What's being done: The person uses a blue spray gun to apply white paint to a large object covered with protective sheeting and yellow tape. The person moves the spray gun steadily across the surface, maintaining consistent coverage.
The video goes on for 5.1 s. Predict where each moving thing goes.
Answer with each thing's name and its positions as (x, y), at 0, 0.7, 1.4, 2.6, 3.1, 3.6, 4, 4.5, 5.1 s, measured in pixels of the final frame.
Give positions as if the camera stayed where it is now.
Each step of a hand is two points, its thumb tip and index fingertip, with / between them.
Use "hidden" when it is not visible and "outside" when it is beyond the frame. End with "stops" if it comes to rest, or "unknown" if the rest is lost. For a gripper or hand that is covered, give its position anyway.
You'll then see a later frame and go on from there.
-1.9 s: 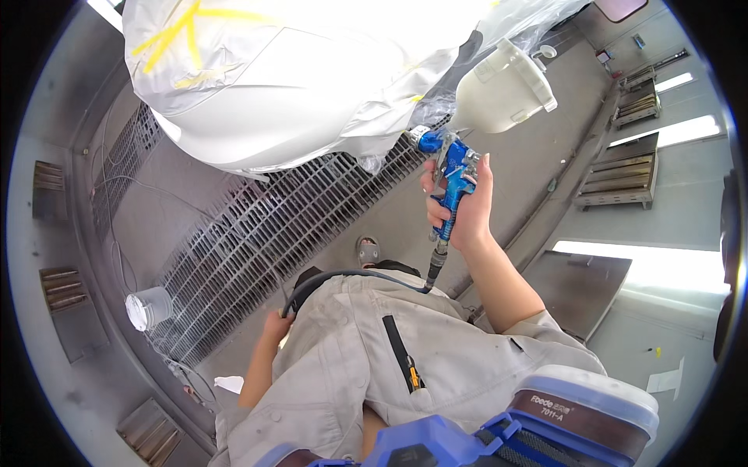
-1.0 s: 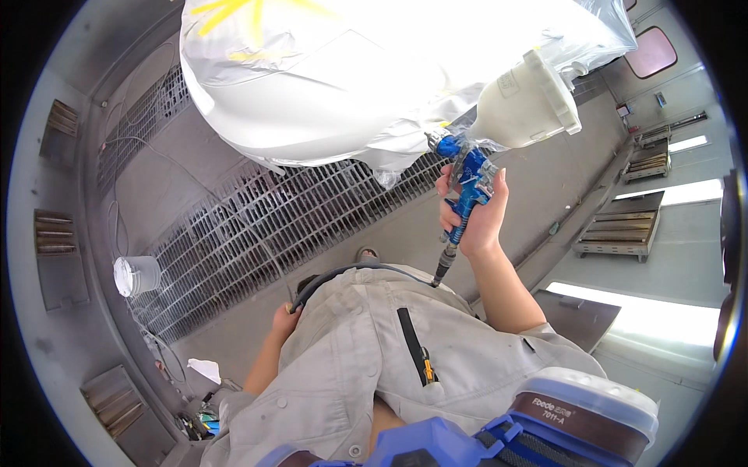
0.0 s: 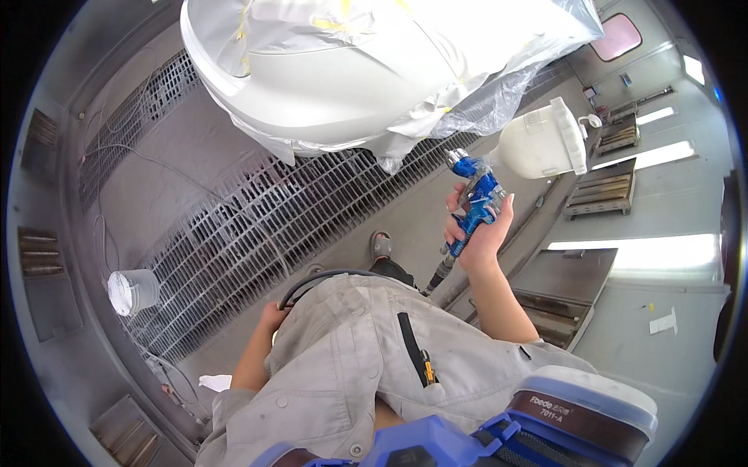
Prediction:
blue spray gun with white cup: (484, 183) (483, 209) (512, 151) (524, 147) (525, 147) (530, 149) (536, 148) (530, 145) (508, 144)
dark air hose: (341, 272) (338, 280) (381, 244) (419, 238) (422, 243) (428, 239) (425, 228) (410, 231) (376, 234)
left hand: (289, 309)/(289, 305) (273, 313)/(271, 313) (292, 299)/(290, 298) (335, 306)/(325, 311) (347, 311)/(336, 316) (344, 303)/(334, 309) (334, 291)/(324, 296) (319, 298)/(311, 304) (295, 294)/(286, 296)
right hand: (510, 192)/(459, 189) (507, 223)/(458, 211) (535, 158)/(492, 156) (546, 150)/(504, 153) (548, 150)/(503, 149) (550, 155)/(517, 156) (555, 154)/(521, 152) (548, 153)/(513, 148) (531, 150)/(488, 153)

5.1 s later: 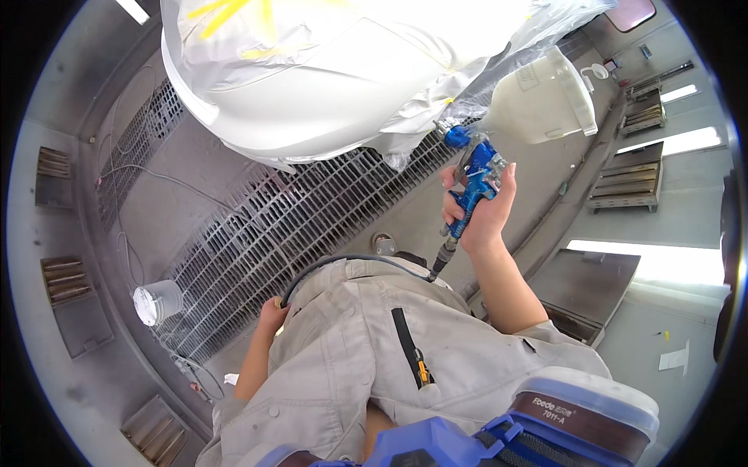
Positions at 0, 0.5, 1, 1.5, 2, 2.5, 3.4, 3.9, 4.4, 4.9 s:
blue spray gun with white cup: (482, 156) (453, 180) (435, 211) (459, 206) (502, 152) (513, 136) (513, 138) (496, 149) (460, 170) (456, 192)
dark air hose: (348, 257) (321, 263) (312, 278) (333, 276) (374, 251) (387, 241) (394, 241) (369, 250) (333, 264) (329, 272)
pale yellow cloth: hidden hidden hidden hidden hidden hidden (303, 326) (288, 324) (267, 324) (261, 326)
left hand: (291, 306)/(284, 307) (282, 303)/(277, 301) (271, 311)/(267, 311) (280, 309)/(276, 305) (300, 302)/(295, 306) (315, 303)/(308, 305) (316, 299)/(310, 302) (299, 298)/(292, 301) (278, 302)/(272, 303) (275, 306)/(268, 306)
right hand: (512, 162)/(455, 170) (485, 191)/(429, 190) (467, 227)/(411, 221) (491, 221)/(436, 217) (532, 161)/(479, 169) (539, 143)/(492, 154) (537, 145)/(495, 148) (524, 157)/(474, 167) (491, 180)/(437, 191) (485, 203)/(430, 208)

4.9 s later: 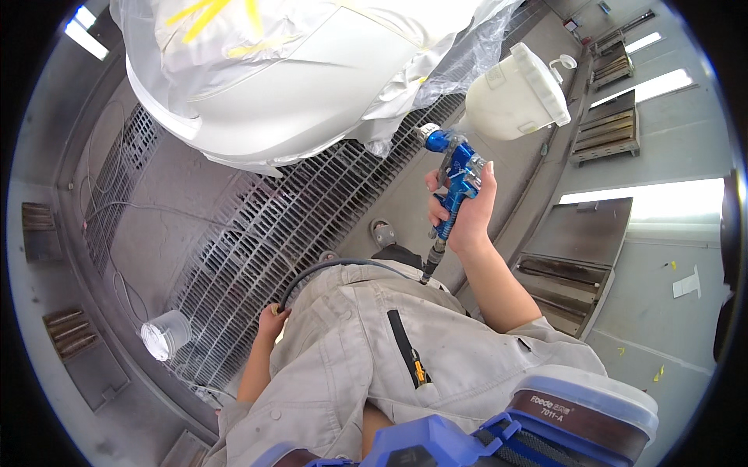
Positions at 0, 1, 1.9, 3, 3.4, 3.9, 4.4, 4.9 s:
blue spray gun with white cup: (462, 155) (505, 117) (506, 107) (510, 111) (501, 113) (458, 125) (424, 152) (421, 159)
dark air hose: (344, 262) (395, 230) (405, 226) (402, 229) (390, 234) (348, 253) (321, 276) (325, 283)
pale yellow cloth: (279, 334) (316, 317) (328, 322) (327, 326) (318, 328) (294, 334) (291, 343) (288, 351)
left hand: (289, 311)/(283, 313) (319, 294)/(310, 295) (332, 300)/(323, 303) (330, 301)/(323, 308) (321, 303)/(314, 309) (296, 311)/(288, 314) (285, 330)/(279, 332) (290, 333)/(287, 336)
right hand: (491, 161)/(440, 175) (531, 120)/(488, 129) (528, 111)/(490, 118) (532, 114)/(495, 117) (526, 116)/(483, 123) (488, 126)/(438, 148) (456, 153)/(402, 171) (454, 159)/(399, 177)

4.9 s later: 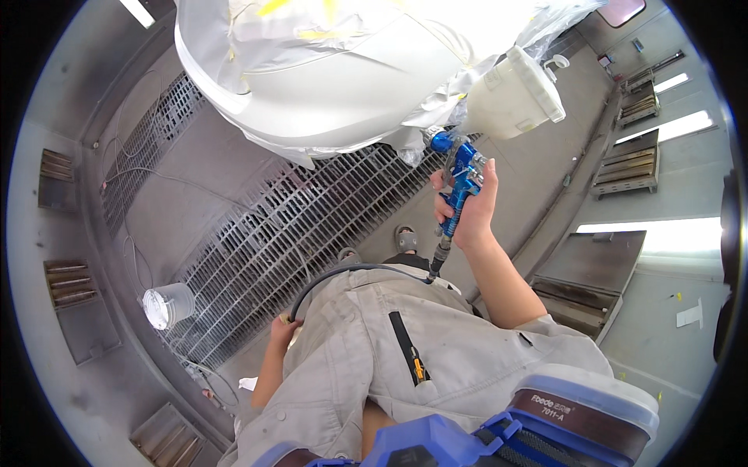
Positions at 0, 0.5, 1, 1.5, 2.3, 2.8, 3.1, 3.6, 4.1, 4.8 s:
blue spray gun with white cup: (464, 155) (491, 137) (507, 109) (517, 104) (533, 115) (524, 113) (521, 112) (504, 117) (493, 135) (501, 139)
dark air hose: (351, 267) (379, 250) (403, 226) (422, 219) (434, 220) (427, 223) (422, 224) (395, 232) (370, 242) (381, 247)
pale yellow cloth: (294, 336) (309, 327) (329, 314) (345, 310) (351, 317) (349, 323) (345, 322) (317, 323) (297, 323) (305, 323)
left hand: (300, 318)/(296, 321) (311, 300)/(311, 310) (328, 285)/(331, 301) (342, 285)/(344, 301) (351, 284)/(349, 299) (348, 289)/(347, 304) (343, 288)/(343, 303) (318, 290)/(318, 303) (299, 291)/(300, 304) (309, 292)/(308, 304)
right hand: (493, 159)/(442, 170) (518, 143)/(471, 151) (530, 112)/(492, 122) (538, 106)/(503, 114) (551, 117)/(521, 121) (543, 114)/(511, 123) (539, 113)/(507, 122) (526, 120)/(490, 130) (519, 138)/(477, 143) (525, 144)/(484, 154)

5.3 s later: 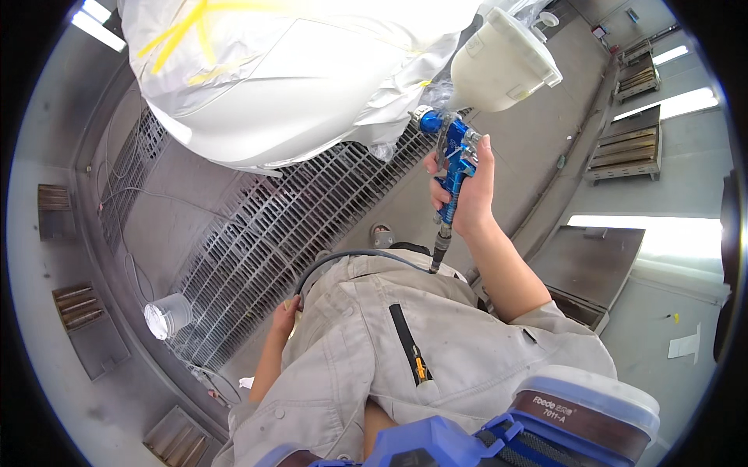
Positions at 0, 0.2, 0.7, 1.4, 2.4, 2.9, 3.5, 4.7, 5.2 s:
blue spray gun with white cup: (457, 133) (469, 127) (476, 123) (463, 131) (315, 219) (323, 238) (316, 229) (410, 180) (454, 134)
dark air hose: (354, 252) (366, 246) (377, 245) (361, 251) (276, 303) (276, 313) (282, 307) (324, 281) (351, 251)
pale yellow cloth: (296, 322) (301, 320) (308, 328) (303, 326) (258, 357) (255, 357) hidden hidden hidden
left hand: (298, 295)/(300, 307) (304, 291)/(305, 303) (310, 296)/(311, 309) (308, 304)/(300, 312) (264, 332)/(259, 335) (263, 336)/(258, 338) (269, 334)/(268, 335) (277, 317)/(276, 315) (288, 305)/(285, 301)
right hand: (488, 136)/(435, 156) (499, 130)/(451, 149) (504, 124)/(457, 135) (495, 131)/(446, 147) (340, 221)/(307, 235) (346, 242)/(315, 256) (337, 229)/(307, 239) (440, 187)/(390, 205) (482, 138)/(434, 158)

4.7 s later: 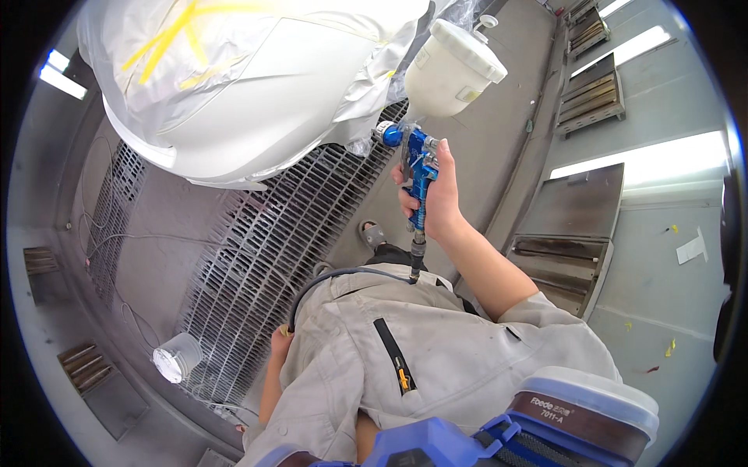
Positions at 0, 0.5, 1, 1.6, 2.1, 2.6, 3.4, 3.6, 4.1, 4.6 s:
blue spray gun with white cup: (416, 141) (443, 98) (449, 87) (459, 90) (456, 91) (453, 91) (462, 90) (453, 86) (391, 35) (380, 17)
dark air hose: (340, 271) (360, 236) (372, 220) (378, 225) (379, 229) (378, 229) (375, 227) (379, 223) (403, 204) (381, 188)
pale yellow cloth: hidden hidden hidden hidden hidden (326, 338) (325, 333) (323, 319) (406, 177) (399, 165)
left hand: (293, 328)/(292, 326) (302, 313)/(297, 310) (311, 302)/(307, 302) (321, 306)/(316, 310) (328, 309)/(323, 312) (327, 308)/(322, 310) (325, 304)/(321, 306) (325, 297)/(322, 296) (406, 137)/(412, 138) (409, 127)/(411, 130)
right hand: (445, 141)/(401, 169) (467, 97)/(429, 122) (474, 85)/(439, 114) (483, 88)/(443, 106) (480, 89)/(440, 104) (478, 88)/(438, 103) (485, 87)/(448, 104) (478, 81)/(438, 99) (426, 20)/(387, 65) (414, 3)/(370, 39)

